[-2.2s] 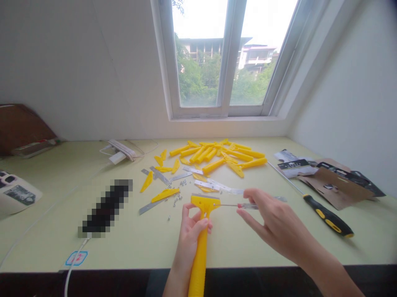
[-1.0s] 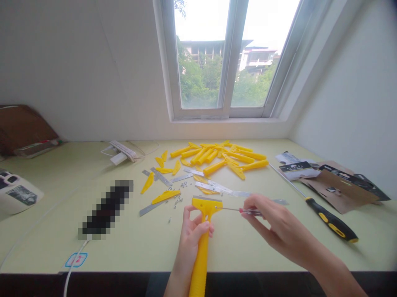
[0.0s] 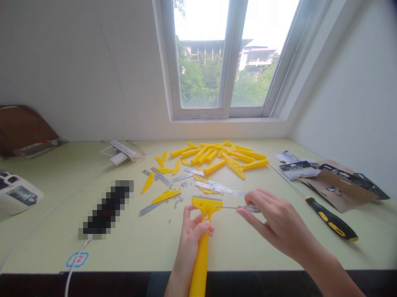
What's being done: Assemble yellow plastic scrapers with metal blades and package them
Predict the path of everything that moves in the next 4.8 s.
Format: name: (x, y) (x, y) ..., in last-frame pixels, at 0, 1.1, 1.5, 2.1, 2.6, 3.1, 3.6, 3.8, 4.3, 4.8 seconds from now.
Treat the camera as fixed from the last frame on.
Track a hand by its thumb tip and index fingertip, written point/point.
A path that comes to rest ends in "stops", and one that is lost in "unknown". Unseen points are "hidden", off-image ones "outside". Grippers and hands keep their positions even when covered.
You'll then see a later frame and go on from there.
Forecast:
small screwdriver with clear and red handle: (241, 208) (238, 205) (238, 206) (237, 206) (240, 205) (247, 201) (263, 191) stops
left hand: (209, 220)/(201, 210) (209, 220)/(200, 210) (209, 220)/(200, 209) (209, 220)/(199, 210) (209, 220)/(201, 210) (208, 218)/(199, 209) (203, 216)/(192, 206) stops
right hand: (243, 210)/(250, 211) (247, 209)/(248, 211) (242, 209)/(249, 212) (242, 207)/(257, 218) (245, 208)/(253, 213) (256, 203)/(259, 208) (270, 195)/(269, 193) (265, 194)/(263, 190) (217, 199)/(212, 202) (224, 202)/(214, 203)

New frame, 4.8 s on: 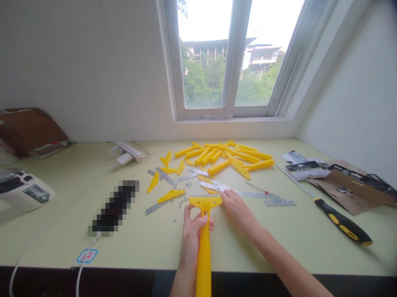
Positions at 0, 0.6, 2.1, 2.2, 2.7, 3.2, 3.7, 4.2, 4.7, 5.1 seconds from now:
yellow plastic scraper with metal blade: (205, 240) (223, 242) (222, 242) (221, 242) (221, 241) (222, 243) (220, 239) stops
small screwdriver with clear and red handle: (265, 193) (265, 193) (265, 193) (265, 193) (265, 193) (265, 193) (267, 191) (269, 189) (252, 201) (243, 204)
small metal screw: hidden (227, 199) (214, 204) stops
left hand: (207, 215)/(197, 206) (225, 217)/(215, 206) (225, 218)/(214, 210) (224, 218)/(214, 210) (224, 220)/(213, 211) (225, 219)/(212, 210) (223, 218)/(213, 207) stops
right hand: (229, 203)/(219, 203) (232, 199)/(229, 202) (221, 203)/(220, 212) (221, 203)/(220, 212) (221, 203)/(218, 207) (220, 206)/(220, 209) (261, 192)/(262, 189) (274, 192)/(273, 190) (264, 197)/(257, 196) (251, 206)/(247, 202)

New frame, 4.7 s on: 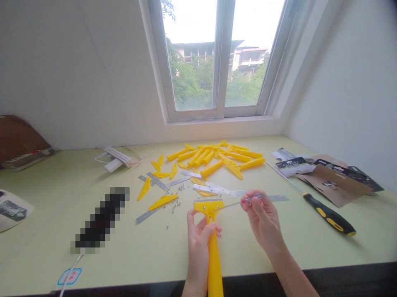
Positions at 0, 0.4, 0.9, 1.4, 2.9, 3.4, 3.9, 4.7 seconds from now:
small screwdriver with clear and red handle: (242, 202) (232, 207) (234, 209) (232, 209) (228, 206) stops
left hand: (212, 221)/(203, 212) (214, 221)/(204, 211) (215, 222)/(204, 211) (215, 222)/(204, 211) (216, 222)/(207, 217) stops
right hand: (254, 198)/(248, 197) (241, 208)/(238, 204) (243, 212)/(240, 207) (239, 211)/(237, 205) (238, 207)/(235, 206) (244, 211)/(234, 202) (242, 210)/(236, 197) (237, 208)/(238, 195)

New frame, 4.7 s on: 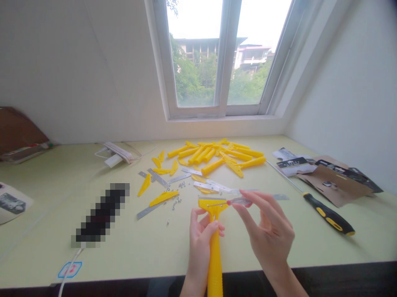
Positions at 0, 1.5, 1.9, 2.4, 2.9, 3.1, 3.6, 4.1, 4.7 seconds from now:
right hand: (239, 205)/(242, 192) (241, 201)/(242, 186) (243, 201)/(243, 182) (242, 202)/(245, 184) (239, 202)/(240, 188) (239, 203)/(241, 190) (237, 206)/(239, 194) (235, 204)/(238, 188) (241, 201)/(250, 180)

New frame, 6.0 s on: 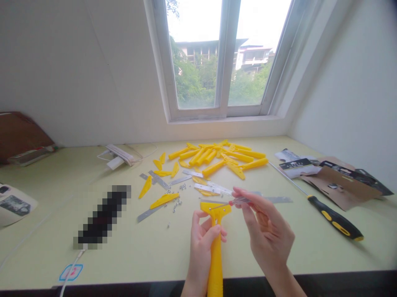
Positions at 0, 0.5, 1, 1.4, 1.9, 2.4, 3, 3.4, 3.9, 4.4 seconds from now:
right hand: (242, 208)/(244, 192) (240, 207)/(245, 183) (240, 208)/(241, 195) (238, 208)/(241, 191) (240, 206)/(241, 188) (243, 206)/(243, 191) (238, 209)/(239, 193) (240, 209)/(235, 191) (242, 205)/(251, 186) (238, 208)/(240, 195)

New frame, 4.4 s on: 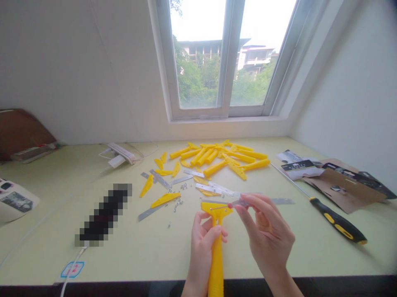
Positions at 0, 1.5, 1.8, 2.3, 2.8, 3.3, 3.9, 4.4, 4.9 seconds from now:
right hand: (240, 209)/(243, 196) (243, 210)/(240, 194) (245, 210)/(242, 193) (240, 207)/(244, 199) (241, 207)/(232, 199) (240, 209)/(235, 206) (246, 210)/(240, 201) (246, 210)/(244, 199) (246, 214)/(246, 212)

